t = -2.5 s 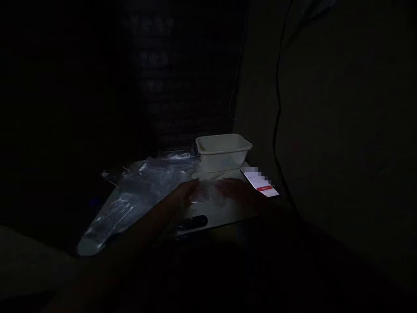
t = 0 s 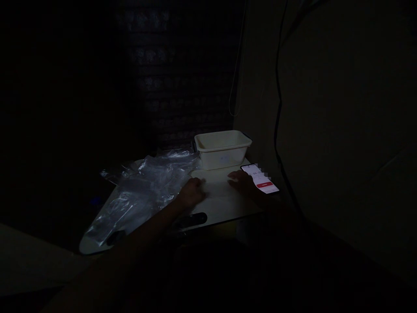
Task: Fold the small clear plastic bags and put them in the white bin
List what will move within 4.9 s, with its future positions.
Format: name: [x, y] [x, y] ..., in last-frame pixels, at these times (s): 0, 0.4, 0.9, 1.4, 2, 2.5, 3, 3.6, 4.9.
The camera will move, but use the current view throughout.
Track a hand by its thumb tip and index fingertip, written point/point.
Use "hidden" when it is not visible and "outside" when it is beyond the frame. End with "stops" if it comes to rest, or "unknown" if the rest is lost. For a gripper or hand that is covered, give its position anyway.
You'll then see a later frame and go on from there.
small clear plastic bag: [216, 186] [218, 187] [217, 188] [215, 187] [216, 188] [215, 187] [208, 191] [214, 191] [221, 187]
right hand: [229, 181]/[226, 177] [226, 189]/[223, 182] [226, 189]/[224, 180] [226, 189]/[224, 180] [228, 188]/[224, 179] [223, 182]/[221, 173] [208, 194]/[208, 184] [221, 191]/[220, 183] [232, 185]/[226, 179]

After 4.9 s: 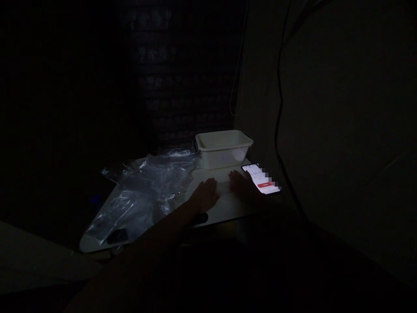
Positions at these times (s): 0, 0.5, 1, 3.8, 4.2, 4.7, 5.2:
small clear plastic bag: [222, 187] [223, 188] [220, 186] [215, 186] [214, 189] stops
left hand: [219, 194]/[217, 184] [217, 197]/[216, 186] [212, 185]/[214, 181] unknown
right hand: [233, 185]/[227, 178] [232, 189]/[231, 180] [227, 181]/[225, 181] [229, 176]/[224, 173] [212, 188]/[207, 180] [215, 192]/[211, 182] [215, 191]/[213, 182]

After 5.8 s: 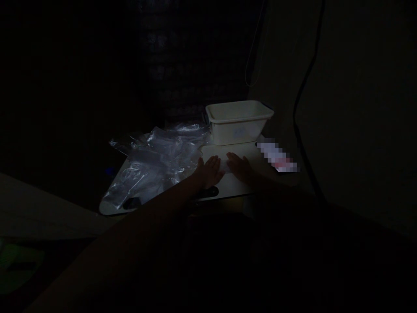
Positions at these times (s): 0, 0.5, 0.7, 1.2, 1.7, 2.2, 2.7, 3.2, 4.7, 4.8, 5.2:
small clear plastic bag: [225, 168] [221, 171] [221, 171] [223, 165] [223, 165] [225, 158] [227, 149] [230, 142] hidden hidden [228, 130]
left hand: [224, 172]/[220, 160] [227, 180]/[220, 162] [228, 180]/[221, 162] [225, 171]/[220, 162] [213, 159]/[217, 157] [216, 155]/[214, 157] [218, 152]/[215, 156] [209, 128]/[208, 133] [221, 146]/[214, 139] stops
right hand: [228, 165]/[224, 160] [221, 170]/[220, 161] [221, 171]/[219, 161] [225, 164]/[222, 160] [227, 157]/[227, 160] [227, 153]/[227, 152] [232, 147]/[235, 154] [236, 143]/[241, 150] unknown

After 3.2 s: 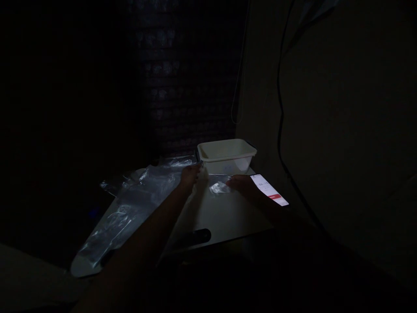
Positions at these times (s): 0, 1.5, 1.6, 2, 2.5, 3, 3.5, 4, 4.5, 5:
small clear plastic bag: [220, 185] hidden hidden [219, 169] [216, 172] [218, 173] [218, 173] [219, 173] hidden hidden
white plastic bin: [226, 156] [233, 163] [233, 163] [234, 163] [234, 162] [233, 162] [232, 161] [232, 159] [222, 157] [223, 158]
left hand: [202, 167]/[201, 171] [213, 184]/[207, 177] [213, 184]/[206, 176] [213, 186]/[207, 177] [213, 185]/[207, 177] [214, 185]/[208, 178] [214, 184]/[208, 178] [213, 180]/[209, 174] [206, 165]/[206, 164] [200, 160]/[200, 163]

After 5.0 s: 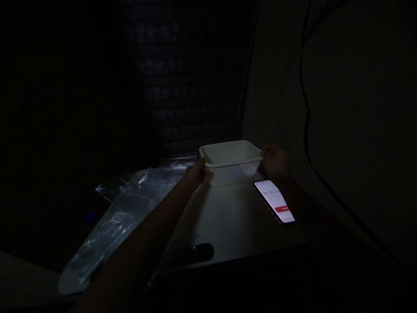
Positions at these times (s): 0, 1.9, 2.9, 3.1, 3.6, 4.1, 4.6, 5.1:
small clear plastic bag: hidden [221, 211] [223, 187] [223, 189] [227, 186] [226, 199] [224, 205] [223, 207]
right hand: [265, 154]/[258, 150] [235, 191]/[235, 197] [239, 179]/[240, 181] [237, 185]/[241, 189] [249, 191]/[247, 189] [259, 204]/[248, 204] [236, 219]/[231, 203] [230, 219]/[223, 207]

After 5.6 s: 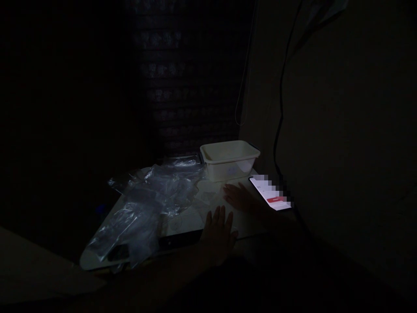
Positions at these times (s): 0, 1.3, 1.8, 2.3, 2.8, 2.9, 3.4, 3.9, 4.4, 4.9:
small clear plastic bag: [220, 202] [220, 204] [221, 201] [221, 210] [218, 212] [218, 212] [218, 212] [215, 210] [214, 211] [219, 213]
left hand: [238, 234]/[233, 215] [242, 237]/[235, 217] [233, 217]/[232, 208] [200, 207]/[207, 204] [194, 198]/[201, 195] [196, 197]/[205, 194] [207, 196]/[211, 193] [201, 194]/[200, 193] [210, 191]/[207, 207] [208, 189]/[211, 206]
right hand: [226, 197]/[221, 192] [222, 193]/[216, 192] [227, 194]/[220, 194] [229, 206]/[223, 197] [221, 214]/[214, 204] [220, 212]/[213, 204] [223, 212]/[214, 208] [216, 226]/[214, 221] [214, 235]/[215, 224] [227, 206]/[221, 203]

